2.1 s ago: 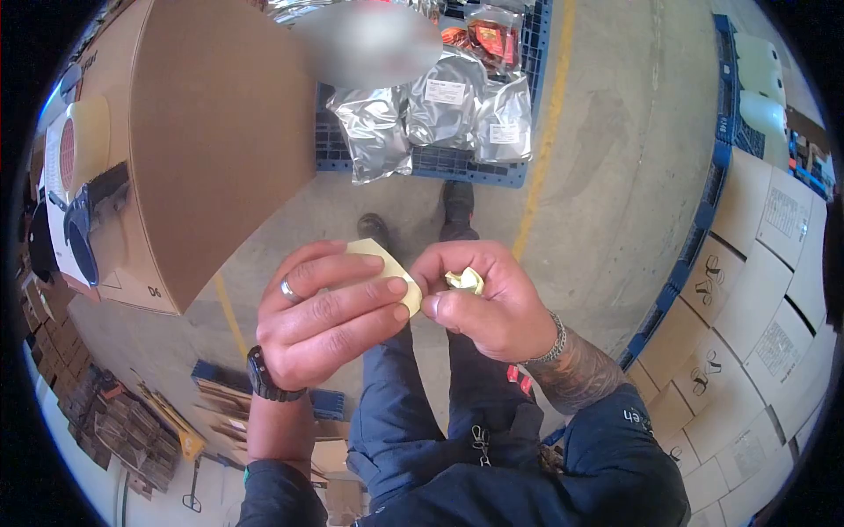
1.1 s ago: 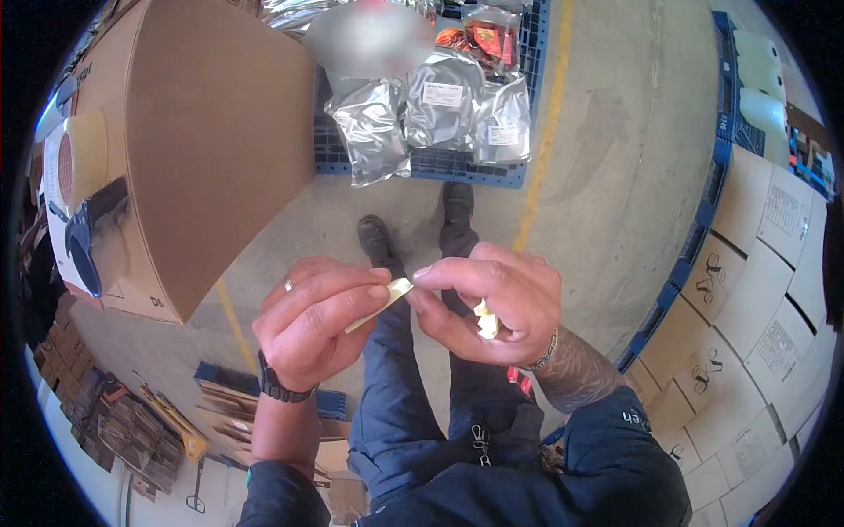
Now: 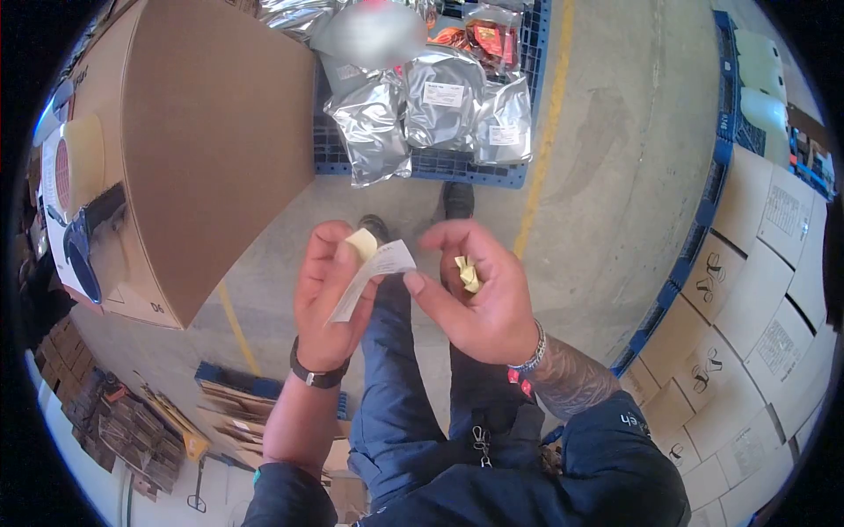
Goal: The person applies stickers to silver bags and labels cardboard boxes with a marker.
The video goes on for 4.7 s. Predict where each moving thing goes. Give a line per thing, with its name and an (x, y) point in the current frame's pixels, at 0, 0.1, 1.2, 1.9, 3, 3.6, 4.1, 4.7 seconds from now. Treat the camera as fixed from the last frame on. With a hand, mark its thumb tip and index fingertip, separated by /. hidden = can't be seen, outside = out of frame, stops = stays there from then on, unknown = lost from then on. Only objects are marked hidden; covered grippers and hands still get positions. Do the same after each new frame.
white printed label sticker: (371, 274) (374, 273) (373, 142) (370, 142) hidden hidden hidden hidden
crumpled yellow paper wad: (467, 274) (473, 267) hidden hidden hidden hidden (538, 406) (435, 406)
left hand: (334, 252)/(348, 236) (342, 248)/(354, 235) (354, 186)/(366, 153) (348, 179)/(366, 148) (488, 501)/(422, 473) (347, 494)/(320, 471) (285, 475)/(263, 454) (291, 471)/(269, 451)
right hand: (418, 276)/(428, 256) (422, 269)/(430, 249) (388, 138)/(401, 138) (388, 130)/(401, 137) (544, 183)/(536, 247) (497, 316)/(493, 345) (539, 397)/(526, 394) (411, 422)/(416, 392)

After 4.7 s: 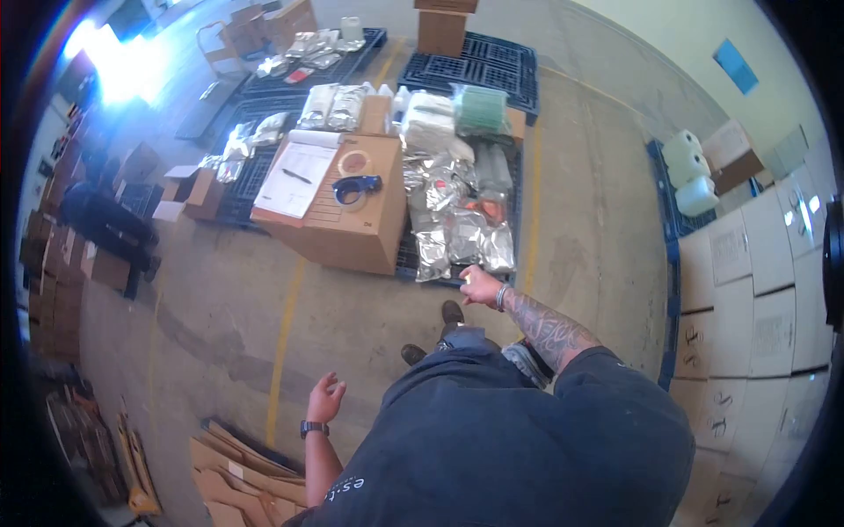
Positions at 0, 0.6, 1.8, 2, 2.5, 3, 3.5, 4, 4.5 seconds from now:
crumpled yellow paper wad: (467, 279) hidden hidden hidden hidden (179, 247) hidden hidden hidden
left hand: (344, 385)/(332, 371) (362, 398)/(351, 397) (328, 448)/(327, 453) (292, 454)/(293, 455) (236, 431)/(241, 435) (181, 401)/(188, 405) (116, 343)/(120, 348) (124, 354)/(131, 359) (67, 316)/(68, 317)
right hand: (457, 284)/(459, 280) (404, 258)/(408, 264) (324, 274)/(333, 271) (299, 277)/(310, 274) (257, 291)/(261, 289) (175, 249)/(180, 245) (168, 191)/(173, 180) (78, 272)/(77, 281) (64, 292)/(66, 294)

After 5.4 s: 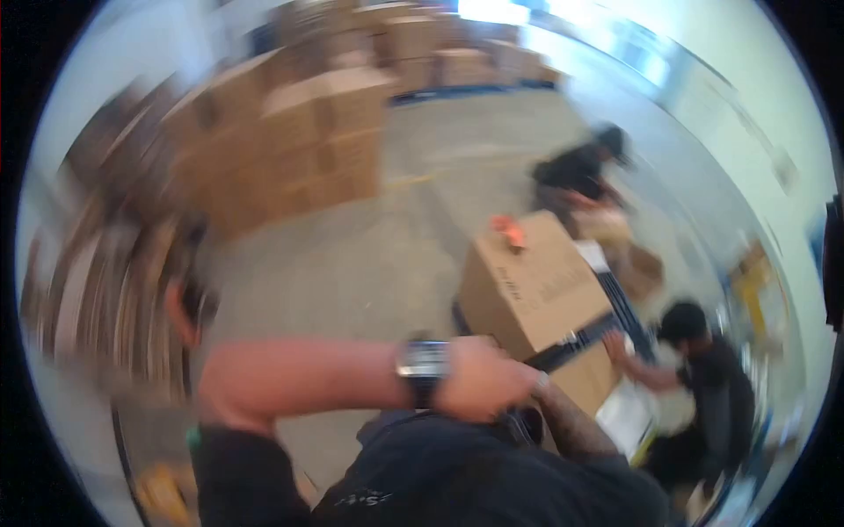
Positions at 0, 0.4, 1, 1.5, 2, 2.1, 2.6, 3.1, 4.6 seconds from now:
open cardboard box with round icons: (295, 116) (295, 116) (295, 116) (295, 116) (287, 106) (286, 109) (298, 97) (298, 101) (327, 204)
open cardboard box with round icons: (353, 100) (353, 100) (353, 100) (353, 100) (344, 90) (343, 86) (351, 45) (339, 70) (265, 292)
open cardboard box with arrow symbols: (222, 103) (222, 103) (222, 103) (222, 103) (222, 103) (222, 103) (222, 103) (222, 103) (349, 54)
left hand: (501, 415)/(525, 393) (394, 220)/(419, 207) (349, 139)/(346, 138) (317, 106)/(310, 108) (313, 106)/(303, 101) (306, 110)/(298, 103) (272, 91)/(272, 92) (276, 89)/(270, 82) (288, 27)/(297, 24)
right hand: (478, 390)/(465, 365) (445, 291)/(460, 283) (393, 156)/(402, 152) (379, 107)/(390, 106) (371, 88)/(378, 91) (370, 83)/(372, 89) (363, 53)/(364, 52) (317, 93)/(326, 96) (266, 247)/(267, 259)

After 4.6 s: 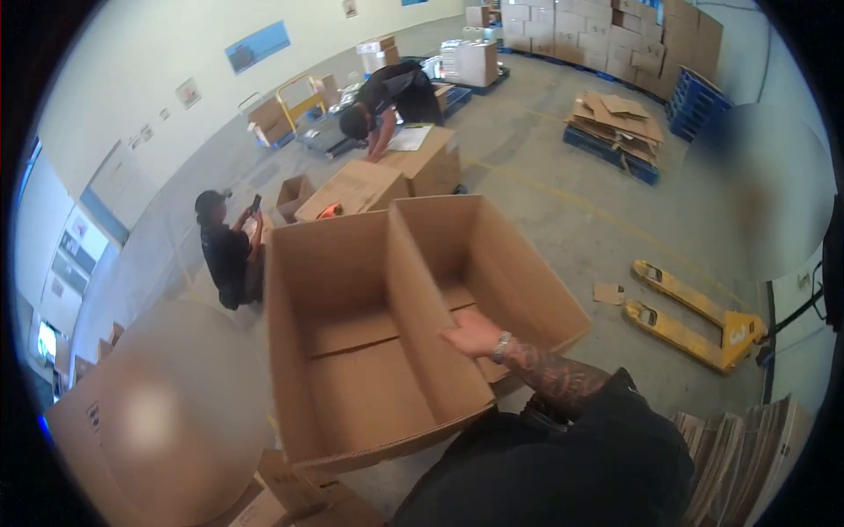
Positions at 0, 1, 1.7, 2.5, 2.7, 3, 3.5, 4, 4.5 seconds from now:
open cardboard box with round icons: (369, 329) (670, 260) (671, 217) (616, 109) (604, 99) (595, 83) (581, 65) (563, 56) (524, 50)
open cardboard box with round icons: (494, 283) (738, 287) (722, 219) (649, 94) (633, 82) (613, 65) (594, 49) (569, 41) (533, 36)
open cardboard box with arrow symbols: (145, 428) (531, 168) (533, 88) (516, 57) (513, 51) (512, 44) (514, 51) stops
right hand: (461, 329)/(471, 334) (710, 274)/(711, 276) (695, 208)/(699, 213) (636, 94)/(640, 96) (625, 82)/(628, 83) (610, 65)/(613, 66) (593, 49)/(595, 49) (567, 38)/(568, 38) (532, 33)/(532, 33)

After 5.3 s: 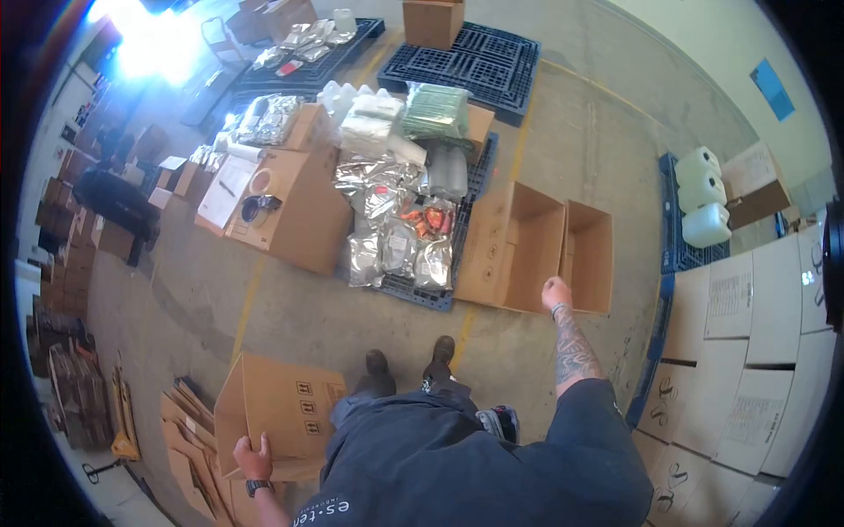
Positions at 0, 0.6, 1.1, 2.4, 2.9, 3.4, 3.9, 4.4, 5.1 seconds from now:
open cardboard box with arrow symbols: (280, 415) (237, 419) (200, 390) (146, 249) (149, 241) (146, 246) (146, 240) (136, 195) (150, 201)
clipboard with papers: (227, 188) (227, 188) (227, 188) (222, 200) (182, 199) (218, 190) (211, 186) stops
black pen: (227, 188) (227, 188) (227, 188) (234, 245) (197, 252) (218, 225) (239, 201) (233, 208) (233, 208)
left hand: (263, 435)/(254, 447) (237, 429)/(229, 441) (205, 403)/(197, 413) (135, 262)/(131, 262) (140, 253)/(134, 252) (136, 256)/(129, 256) (133, 246)/(126, 243) (121, 187)/(122, 185) (121, 180)/(125, 184)
right hand: (546, 284)/(548, 284) (403, 279)/(413, 278) (221, 225)/(227, 216) (227, 237)/(230, 243) (190, 237)/(200, 233) (233, 227)/(246, 228) (230, 212)/(236, 209) (154, 220)/(159, 217) (162, 305)/(169, 302)

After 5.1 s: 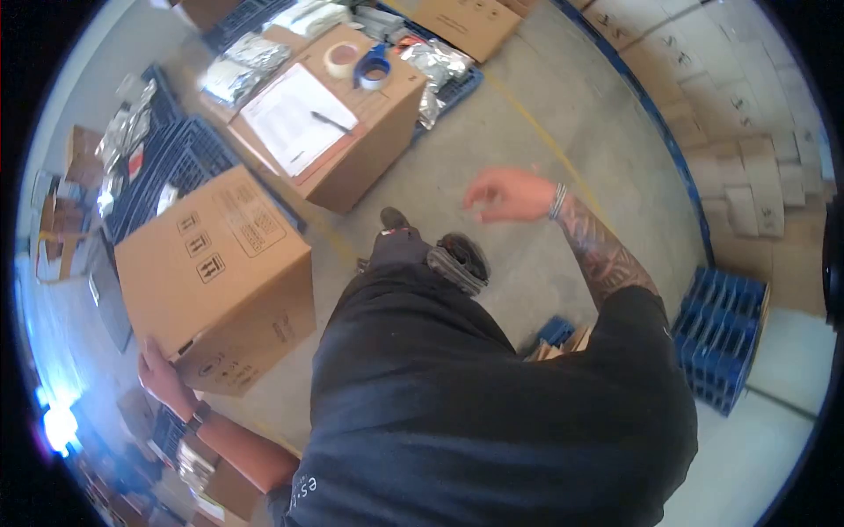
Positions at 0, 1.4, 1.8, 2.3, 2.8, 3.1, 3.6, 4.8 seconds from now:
open cardboard box with arrow symbols: (218, 279) (192, 235) (225, 238) (221, 227) (248, 197) (236, 206) (229, 224) (219, 223)
white marker: hidden (480, 192) (471, 216) (399, 219) (365, 248) (383, 249) (325, 221) (316, 218)
black marker cap: hidden (455, 136) (419, 144) (334, 193) (303, 250) (263, 256) (240, 190) (302, 216)
left hand: (145, 337)/(157, 340) (241, 225)/(217, 232) (389, 244)/(375, 210) (351, 264)/(330, 224) (326, 254)/(311, 243) (271, 237)/(263, 250) (237, 194)/(233, 167) (302, 251)/(266, 213)
right hand: (474, 213)/(470, 200) (461, 144)/(444, 123) (398, 190)/(390, 135) (351, 232)/(350, 196) (326, 256)/(337, 233) (340, 262)/(345, 239) (310, 244)/(324, 221) (305, 247)/(302, 217)

